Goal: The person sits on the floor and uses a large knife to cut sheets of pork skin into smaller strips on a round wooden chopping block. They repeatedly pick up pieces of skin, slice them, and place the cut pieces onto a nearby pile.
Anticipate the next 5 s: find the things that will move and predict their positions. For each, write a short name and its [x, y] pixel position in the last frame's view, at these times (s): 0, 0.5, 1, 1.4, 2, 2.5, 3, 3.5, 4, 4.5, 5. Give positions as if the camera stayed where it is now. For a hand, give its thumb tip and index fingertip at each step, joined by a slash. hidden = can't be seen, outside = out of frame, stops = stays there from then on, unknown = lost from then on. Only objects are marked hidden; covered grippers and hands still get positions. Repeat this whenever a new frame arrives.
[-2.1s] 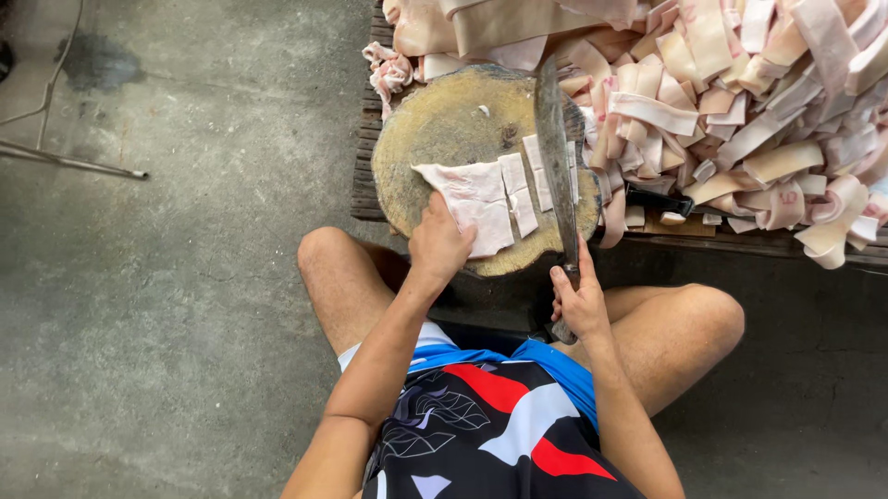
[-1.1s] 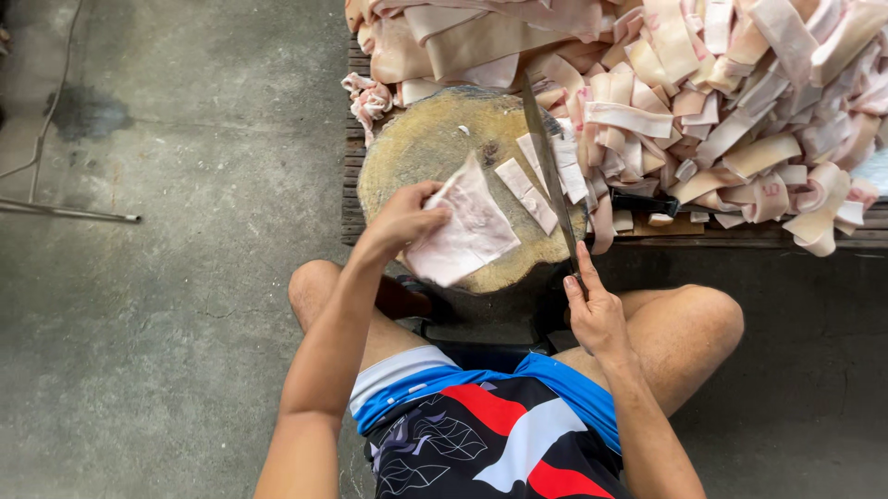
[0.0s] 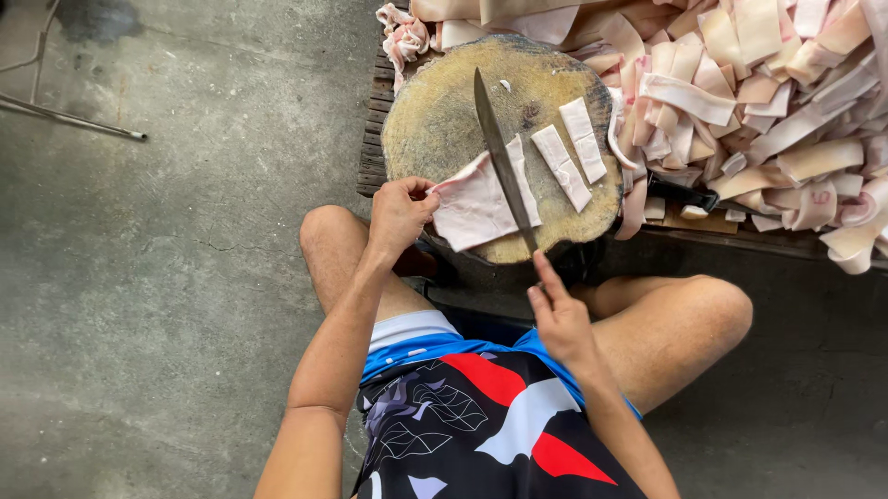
large knife: [506, 177] [521, 170] [788, 192] [523, 164] [493, 186] [719, 175] [713, 191] [692, 198] [674, 200] [723, 197] outside
pointed piece of pork skin: [479, 201] [492, 192] [495, 190] [482, 199] [470, 212] hidden hidden hidden hidden hidden hidden
bunch of pork skin strips: hidden hidden hidden hidden [591, 175] [591, 175] [591, 175] [591, 175] [586, 187] [647, 131] hidden
left hand: [435, 195]/[436, 191] [458, 176]/[459, 172] [459, 178]/[459, 174] [458, 182]/[459, 178] [444, 192]/[438, 174] [538, 162]/[566, 158] [608, 187]/[609, 179] [494, 231]/[589, 188] [503, 220]/[590, 182] [588, 160]/[607, 142] [682, 126]/[693, 105]
right hand: [533, 289]/[541, 250] [538, 285]/[549, 247] [596, 345]/[623, 309] [546, 290]/[556, 245] [520, 297]/[526, 258] [639, 321]/[695, 266] [638, 326]/[675, 282] [628, 322]/[650, 286] [620, 307]/[640, 275] [656, 305]/[677, 281] [736, 294]/[800, 256]

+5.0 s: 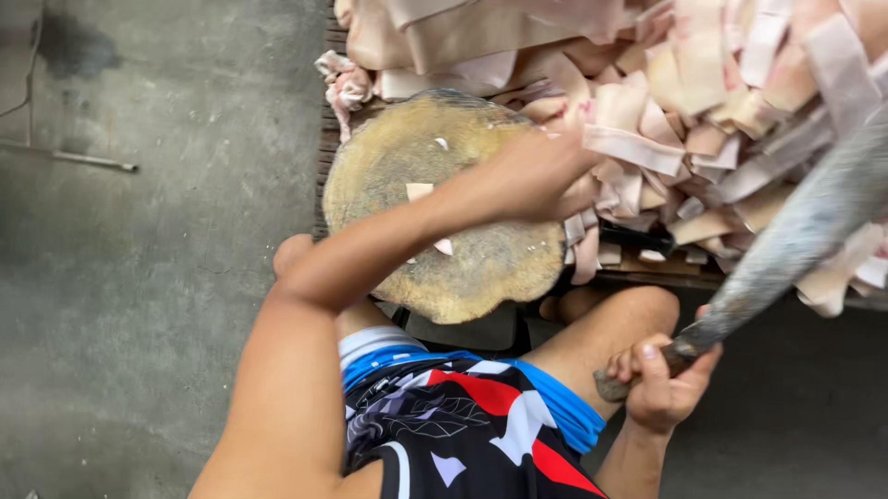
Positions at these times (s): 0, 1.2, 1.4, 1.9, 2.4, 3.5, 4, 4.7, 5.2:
large knife: [784, 249] [558, 171] [551, 167] [568, 167] [660, 263] [504, 235] [510, 223] [778, 371] [490, 227]
long stamped sheet of pork skin: outside outside outside outside [641, 109] [459, 246] [496, 232] [427, 268] [428, 274]
left hand: [576, 188]/[587, 166] [406, 45]/outside [380, 41]/outside [398, 40]/[395, 3] outside [365, 282]/[315, 268] [408, 266]/[390, 248] [339, 281]/[342, 259] [336, 276]/[344, 257]
right hand: [645, 347]/[703, 308] [532, 280]/[542, 252] [528, 276]/[539, 251] [533, 271]/[550, 233] [599, 364]/[623, 321] [524, 346]/[545, 299] [528, 323]/[544, 278] [568, 454]/[571, 418] [518, 351]/[526, 310]

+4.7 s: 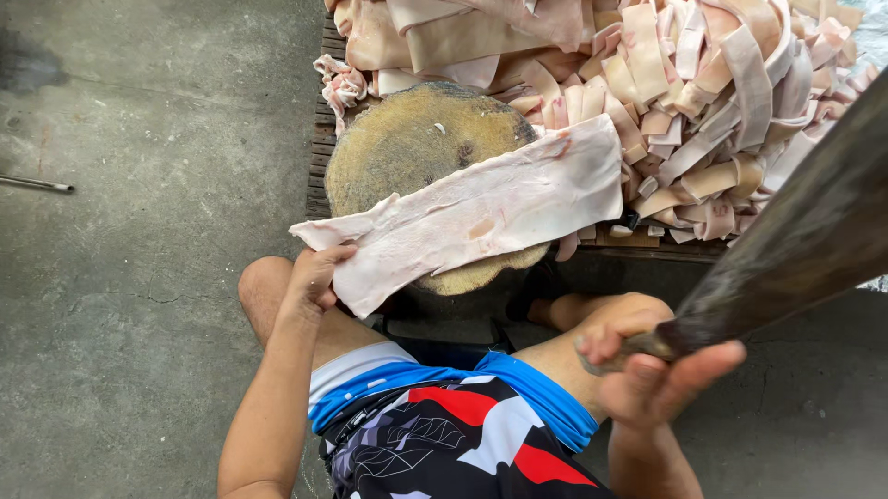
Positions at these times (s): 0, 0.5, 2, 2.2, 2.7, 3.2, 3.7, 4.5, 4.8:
large knife: [784, 243] [507, 195] [465, 197] [531, 172] [476, 187] [471, 201] [549, 194] [550, 231] [538, 223]
long stamped sheet of pork skin: [472, 211] [476, 214] [479, 205] [481, 204] [594, 169] stops
half sheet of pork skin: hidden hidden hidden hidden [401, 229] [430, 263] [435, 267] [416, 174] [416, 174]
left hand: [353, 251]/[354, 232] [352, 243]/[356, 229] [369, 233]/[367, 221] [371, 233]/[368, 218] [365, 225]/[363, 210] [417, 305]/[403, 296] [429, 314]/[413, 309] [470, 204]/[458, 181] [498, 225]/[487, 209]
right hand: [614, 351]/[615, 319] [531, 307]/[538, 269] [495, 296]/[500, 258] [543, 326]/[563, 290] [513, 287]/[516, 253] [495, 317]/[503, 280] [518, 346]/[543, 311] [545, 314]/[562, 277] [534, 305]/[550, 272]

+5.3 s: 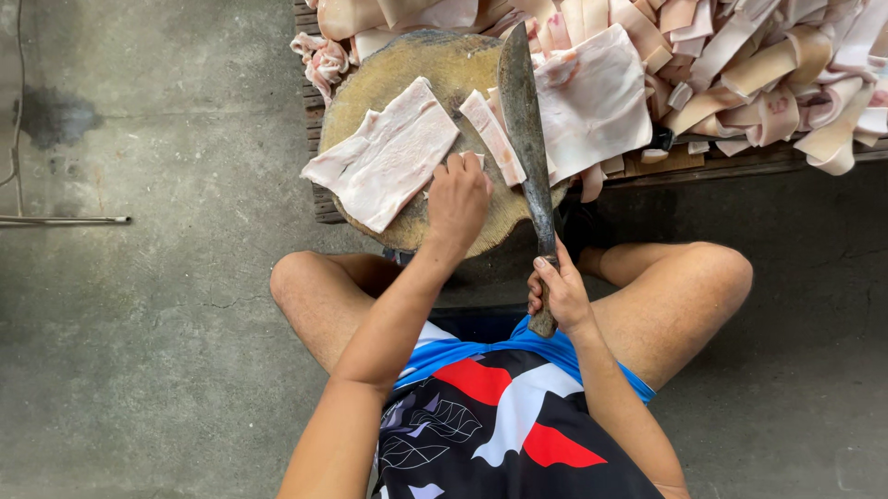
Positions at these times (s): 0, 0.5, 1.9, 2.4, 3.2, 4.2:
large knife: [533, 169] [503, 156] [465, 155] [517, 139] [501, 143] [491, 173]
half sheet of pork skin: [387, 155] [387, 155] [387, 155] [387, 155] [387, 155] [400, 190]
small triangular pork skin scrap: [477, 164] [477, 207] [463, 204] [465, 201] hidden hidden
left hand: [488, 179]/[468, 168] [462, 207]/[461, 194] [441, 218]/[437, 218] [457, 217]/[438, 199] [383, 152]/[346, 128] [366, 205]/[353, 184]
right hand: [538, 261]/[546, 227] [522, 277]/[540, 233] [496, 292]/[502, 253] [528, 287]/[546, 241] [530, 289]/[542, 243] [522, 267]/[526, 224]

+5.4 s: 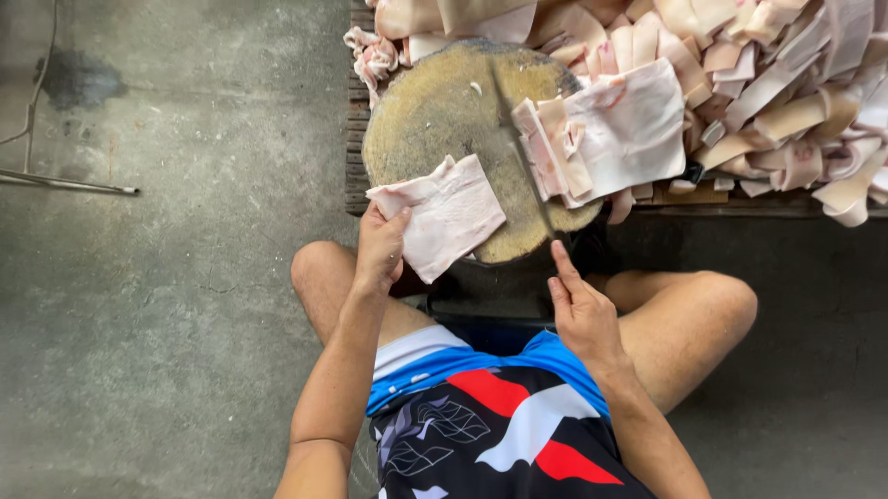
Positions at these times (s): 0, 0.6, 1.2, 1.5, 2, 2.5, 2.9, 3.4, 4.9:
large knife: [524, 166] [495, 183] [483, 158] [494, 157] [467, 188] [598, 129] [453, 184] [550, 179] [656, 148]
half sheet of pork skin: [444, 215] [456, 209] [461, 203] [450, 209] [457, 211] [451, 195] [451, 195] hidden hidden
bunch of pork skin strips: hidden hidden hidden hidden [517, 178] [517, 178] [517, 178] [517, 178] [574, 79]
left hand: [412, 203]/[412, 186] [426, 193]/[425, 177] [417, 189]/[418, 174] [421, 185]/[423, 173] [423, 181]/[426, 173] [405, 191]/[402, 179] [440, 201]/[438, 195] [500, 213]/[497, 201] [535, 138]/[535, 108]
right hand: [551, 278]/[556, 238] [533, 285]/[537, 249] [527, 294]/[537, 259] [532, 271]/[539, 229] [505, 286]/[504, 250] [548, 309]/[582, 278] [491, 282]/[493, 241] [562, 295]/[579, 248] [649, 264]/[669, 219]

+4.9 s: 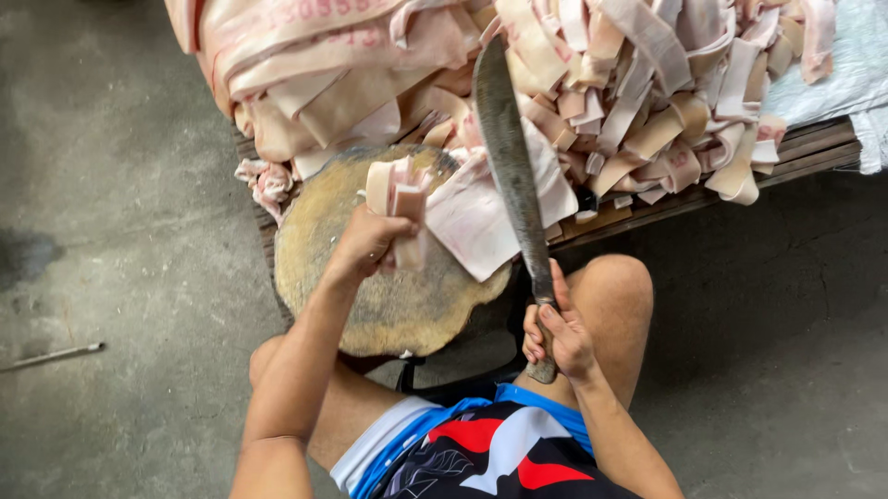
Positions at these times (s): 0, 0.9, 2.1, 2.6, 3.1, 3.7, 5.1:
large knife: [523, 205] [597, 192] [468, 248] [454, 254] [405, 268] [358, 273] [478, 234]
long stamped sheet of pork skin: [493, 205] [503, 260] [401, 287] [401, 287] [424, 260] [451, 236] [451, 236]
small square pork skin scrap: hidden [360, 272] [342, 231] [324, 271] [320, 327] [377, 292] hidden
left hand: [418, 224]/[415, 194] [482, 229]/[475, 205] [333, 229]/[344, 224] [317, 278]/[323, 259] [313, 333]/[309, 316] [356, 295]/[358, 283] [413, 264]/[398, 255]
right hand: [546, 309]/[555, 262] [603, 297]/[620, 252] [499, 321]/[500, 279] [495, 347]/[495, 299] [470, 338]/[462, 303] [427, 361]/[417, 325] [512, 354]/[520, 307]

